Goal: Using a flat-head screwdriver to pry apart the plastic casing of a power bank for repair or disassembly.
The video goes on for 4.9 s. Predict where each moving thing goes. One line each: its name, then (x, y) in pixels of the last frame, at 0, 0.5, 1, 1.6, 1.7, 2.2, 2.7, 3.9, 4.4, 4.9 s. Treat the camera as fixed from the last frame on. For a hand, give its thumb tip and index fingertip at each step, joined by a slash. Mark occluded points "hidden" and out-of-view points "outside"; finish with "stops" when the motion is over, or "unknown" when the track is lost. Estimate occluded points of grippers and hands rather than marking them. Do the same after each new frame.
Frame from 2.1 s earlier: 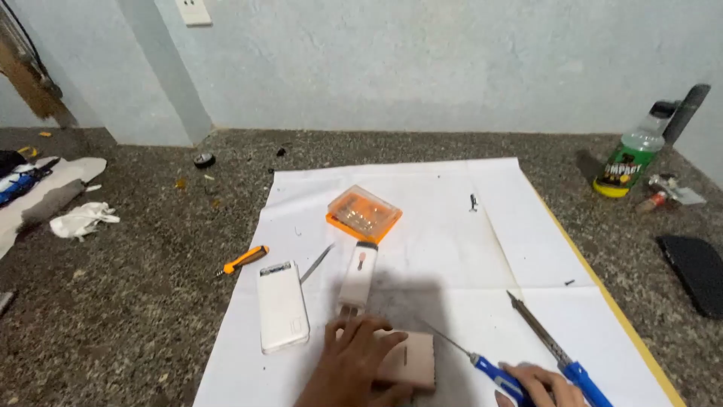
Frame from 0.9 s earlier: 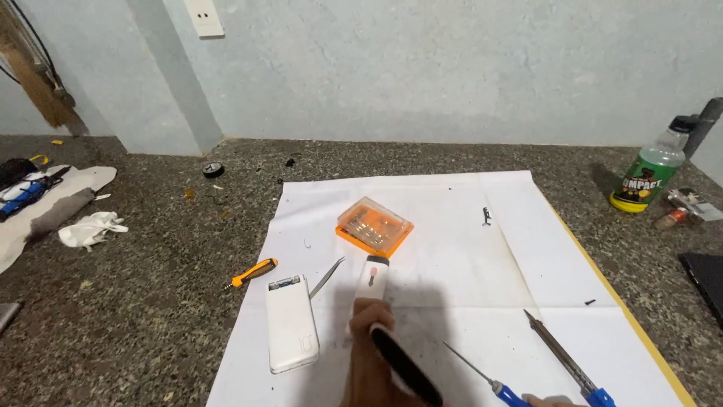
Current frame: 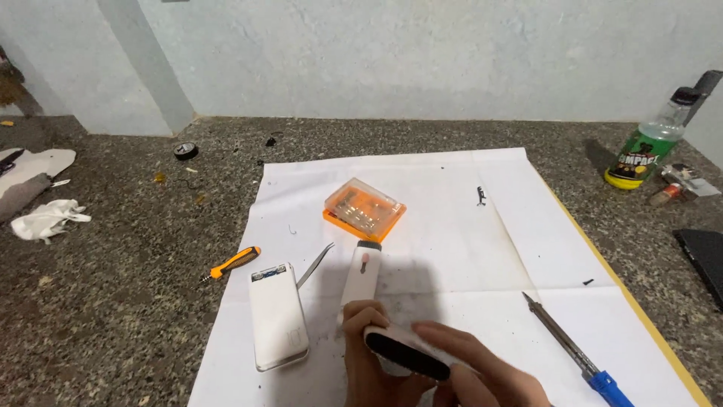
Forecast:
rose-gold Samsung power bank: (408, 350) (405, 344) (423, 333) (415, 328) (416, 329) (412, 325) (404, 337) (407, 333) (394, 320) (385, 335)
left hand: (425, 351)/(383, 329) (423, 344)/(388, 327) (466, 352)/(404, 311) (456, 348)/(397, 310) (457, 347)/(400, 308) (450, 342)/(394, 307) (430, 342)/(380, 321) (448, 339)/(393, 335) (411, 359)/(382, 328) (390, 347)/(381, 314)
right hand: (452, 368)/(408, 338) (432, 354)/(397, 317) (467, 351)/(449, 333) (454, 353)/(439, 332) (455, 352)/(434, 328) (448, 343)/(431, 325) (437, 345)/(405, 321) (537, 393)/(535, 341) (491, 396)/(476, 358) outside/(418, 365)

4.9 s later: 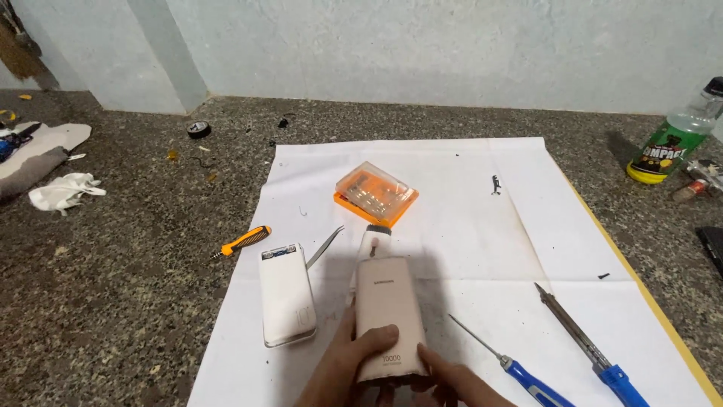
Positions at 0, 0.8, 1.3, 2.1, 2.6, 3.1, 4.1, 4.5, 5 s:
rose-gold Samsung power bank: (390, 318) (405, 325) (403, 323) (376, 306) (387, 316) (419, 374) (396, 346) stops
blue-handled flat-head screwdriver: (509, 365) (509, 365) (509, 365) (524, 354) hidden hidden (488, 250) (489, 244) (483, 244)
left hand: (395, 329)/(386, 297) (385, 313)/(423, 345) (395, 325)/(406, 360) (361, 318)/(382, 326) (379, 321)/(368, 295) (416, 356)/(375, 355) (424, 347)/(433, 314) (420, 351)/(437, 318) (415, 347)/(432, 310)
right hand: (429, 406)/(422, 348) (446, 389)/(430, 345) (436, 384)/(424, 354) (560, 390)/(543, 367) unknown

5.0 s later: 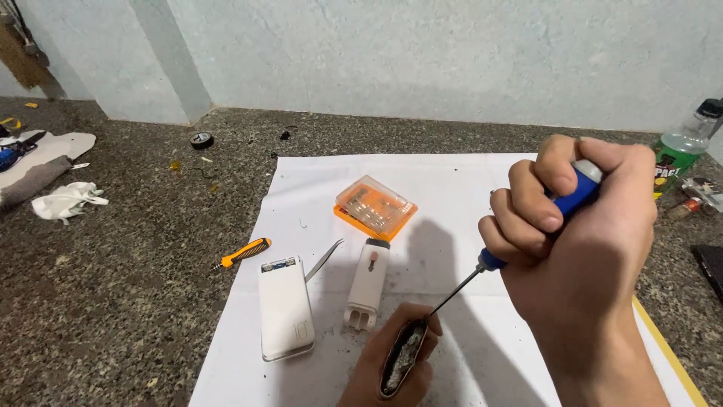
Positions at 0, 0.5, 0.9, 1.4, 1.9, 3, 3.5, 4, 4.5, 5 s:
rose-gold Samsung power bank: (402, 358) (404, 355) (409, 356) (410, 352) (411, 355) (391, 354) (419, 361) (400, 361) (394, 359) (378, 353)
blue-handled flat-head screwdriver: (489, 260) (468, 252) (463, 278) (475, 300) (480, 307) (452, 305) (448, 295) (445, 285) (442, 277) (427, 284)
left hand: (421, 361)/(437, 324) (422, 363)/(440, 329) (416, 360)/(438, 334) (428, 353)/(428, 343) (429, 344)/(427, 335) (400, 379)/(408, 333) (419, 370)/(427, 339) (399, 376)/(410, 341) (392, 377)/(402, 339) (384, 382)/(397, 337)
right hand: (577, 149)/(572, 195) (520, 123)/(499, 193) (434, 267)/(519, 226) (503, 289)/(511, 293) (519, 291)/(527, 301) (468, 292)/(504, 306) unknown

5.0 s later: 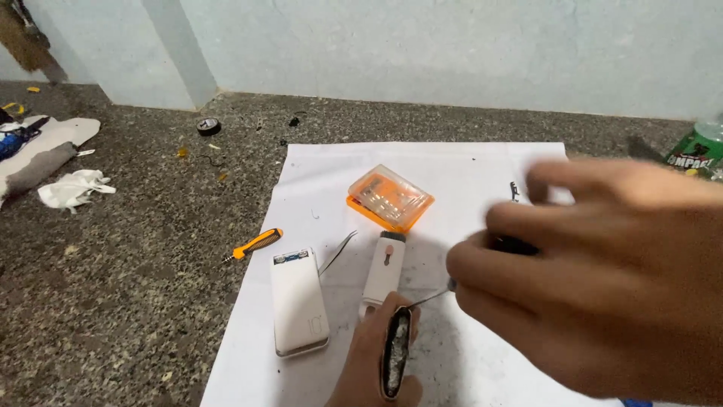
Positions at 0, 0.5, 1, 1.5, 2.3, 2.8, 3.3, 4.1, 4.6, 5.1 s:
rose-gold Samsung power bank: (395, 353) (381, 350) (386, 352) (421, 364) (452, 383) (324, 403) (315, 406) stops
blue-handled flat-head screwdriver: (454, 286) (419, 289) (433, 284) (435, 303) (555, 308) (482, 375) (467, 386) (465, 366) (469, 382) (466, 371)
left hand: (402, 382)/(415, 336) (386, 374)/(393, 338) (397, 381)/(405, 341) (428, 385)/(425, 347) (453, 374)/(448, 361) (372, 394)/(370, 367) outside/(367, 381) outside/(373, 398) outside/(374, 399) outside/(372, 388)
right hand: (479, 260)/(509, 285) (450, 248)/(469, 257) (484, 247)/(515, 267) (463, 266)/(484, 270) (574, 297)/(582, 286) (499, 385)/(485, 362) (479, 401)/(467, 367) (468, 376)/(465, 358) (483, 389)/(484, 376) (477, 389)/(470, 350)

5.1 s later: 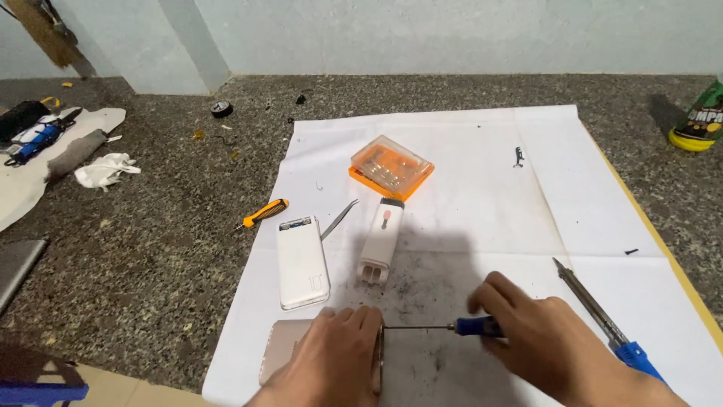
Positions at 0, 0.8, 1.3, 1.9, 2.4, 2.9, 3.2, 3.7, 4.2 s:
blue-handled flat-head screwdriver: (463, 327) (461, 314) (458, 314) (463, 328) (462, 341) (463, 328) stops
right hand: (473, 343)/(468, 308) (463, 320)/(469, 307) (462, 320)/(464, 309) (469, 335)/(471, 322) (460, 353)/(463, 338) (456, 332)/(462, 322) (473, 336)/(472, 322) (462, 348)/(460, 321) (453, 338)/(460, 332)

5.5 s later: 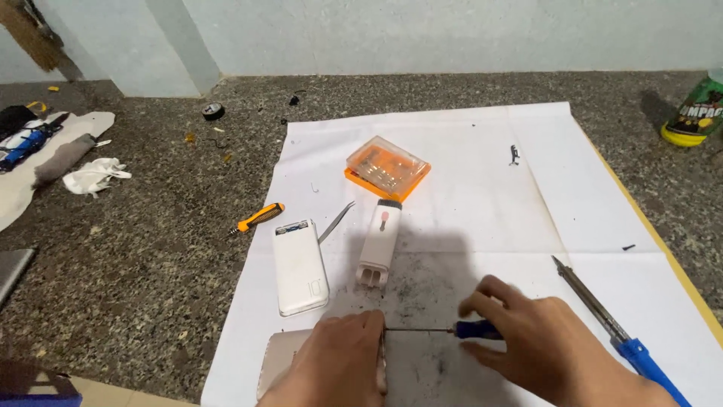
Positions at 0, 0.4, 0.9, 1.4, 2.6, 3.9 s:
rose-gold Samsung power bank: (322, 365) (320, 367) (382, 361) (428, 334) (433, 363) (433, 358)
blue-handled flat-head screwdriver: (462, 330) (455, 313) (498, 359) hidden (578, 302) (573, 283)
left hand: (376, 379)/(374, 352) (374, 378)/(371, 355) (386, 381)/(387, 327) (483, 365)/(406, 306) (473, 363)/(481, 343) (472, 366)/(479, 341)
right hand: (459, 345)/(464, 314) (449, 323)/(459, 311) (502, 382)/(487, 349) outside outside/(671, 188) outside/(638, 257)

